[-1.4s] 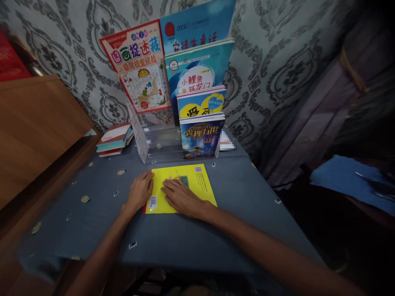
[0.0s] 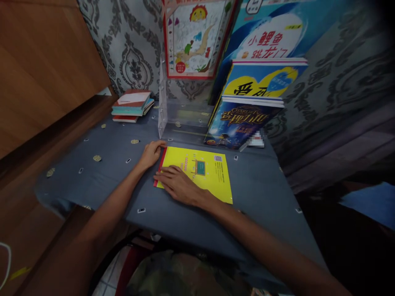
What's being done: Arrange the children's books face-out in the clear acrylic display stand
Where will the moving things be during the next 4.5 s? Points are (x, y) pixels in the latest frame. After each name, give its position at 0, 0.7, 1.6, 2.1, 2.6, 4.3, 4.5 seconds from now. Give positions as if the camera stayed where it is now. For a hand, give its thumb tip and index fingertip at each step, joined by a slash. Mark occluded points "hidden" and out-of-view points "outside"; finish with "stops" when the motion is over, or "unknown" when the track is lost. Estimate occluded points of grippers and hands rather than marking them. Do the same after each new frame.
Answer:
left hand: (159, 147)/(167, 143) (159, 148)/(168, 145) (161, 150)/(169, 147) (167, 152)/(169, 147) (173, 153)/(173, 151) (219, 210)/(229, 182) (221, 211)/(232, 183)
right hand: (161, 184)/(151, 180) (166, 163)/(163, 156) (195, 165)/(194, 154) (215, 163)/(210, 156) (229, 155)/(219, 150) (235, 152)/(224, 155) (234, 152)/(223, 155)

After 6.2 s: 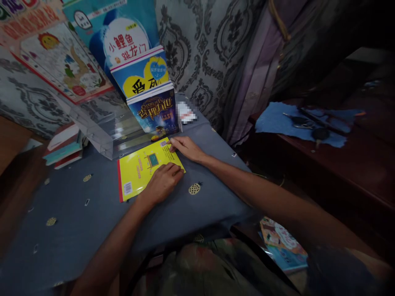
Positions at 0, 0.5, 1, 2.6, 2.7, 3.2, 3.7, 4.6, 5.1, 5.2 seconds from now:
yellow math workbook: (149, 166) (149, 166) (149, 165) (152, 176) (153, 171) (155, 171) (158, 177) (160, 178) stops
left hand: (179, 177)/(183, 174) (174, 177)/(182, 170) (162, 179)/(179, 169) (125, 162)/(134, 156) (124, 155)/(128, 150) (130, 162)/(132, 160) (129, 164)/(129, 158) (139, 159)/(139, 162) stops

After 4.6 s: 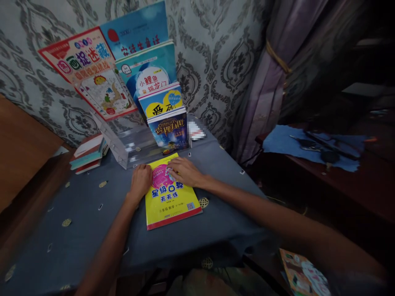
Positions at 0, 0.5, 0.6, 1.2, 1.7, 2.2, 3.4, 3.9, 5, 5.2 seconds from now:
left hand: (151, 169)/(151, 172) (150, 170)/(151, 172) (149, 170)/(151, 172) (151, 170)/(153, 171) (171, 177)/(172, 168) (183, 195)/(189, 187) (184, 209)/(190, 203) (161, 215)/(166, 202) (149, 180)/(148, 179) (143, 179)/(144, 176)
right hand: (169, 171)/(166, 169) (154, 180)/(152, 168) (158, 177)/(156, 166) (174, 168)/(171, 160) (176, 166)/(171, 160) (176, 166)/(171, 160) (178, 177)/(174, 169) (184, 198)/(178, 187) (170, 190)/(165, 179) (175, 179)/(177, 163)

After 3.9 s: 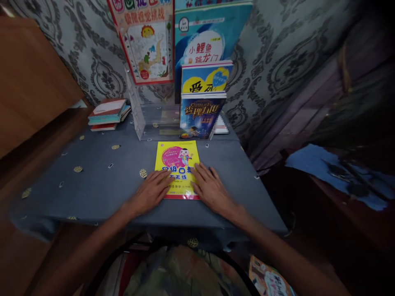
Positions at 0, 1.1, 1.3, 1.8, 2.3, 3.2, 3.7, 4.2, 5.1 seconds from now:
yellow math workbook: (178, 169) (178, 170) (178, 168) (165, 144) (159, 139) (160, 140) (164, 143) (160, 153) (157, 143)
left hand: (169, 188)/(176, 179) (165, 155)/(162, 154) (162, 151)/(161, 150) (136, 128)/(142, 125) (138, 140)/(140, 132) (146, 152)/(147, 148) (150, 159)/(158, 153) (149, 164)/(157, 160) (139, 154)/(141, 155)
right hand: (193, 182)/(189, 170) (180, 171)/(178, 160) (189, 162)/(194, 148) (187, 140)/(187, 137) (179, 143)/(177, 143) (177, 154)/(177, 150) (180, 156)/(179, 153) (179, 158)/(177, 158) (175, 150)/(178, 153)

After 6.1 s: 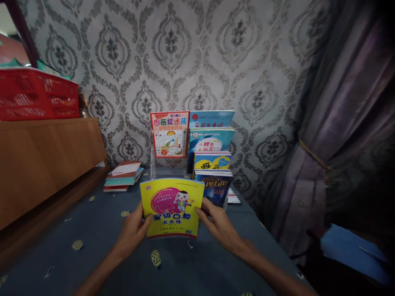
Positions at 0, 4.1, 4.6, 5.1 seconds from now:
yellow math workbook: (172, 209) (168, 123) (169, 130) (169, 130)
left hand: (151, 214)/(153, 207) (153, 133)/(153, 128) (154, 128)/(152, 127) unknown

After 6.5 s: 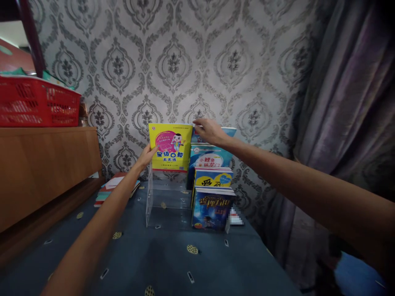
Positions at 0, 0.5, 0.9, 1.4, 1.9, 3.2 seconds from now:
red and white booklet: (114, 183) (114, 183) (114, 183) (114, 183) (114, 183) (131, 190)
left hand: (161, 146)/(159, 145) (158, 144)/(157, 145) (153, 145)/(152, 148) (145, 196)/(148, 196) (129, 197)/(129, 190) (125, 195)/(121, 192)
right hand: (196, 127)/(191, 124) (194, 129)/(188, 123) (177, 211)/(165, 210) (160, 265)/(153, 263) (160, 263)/(152, 265) (160, 265)/(152, 266)

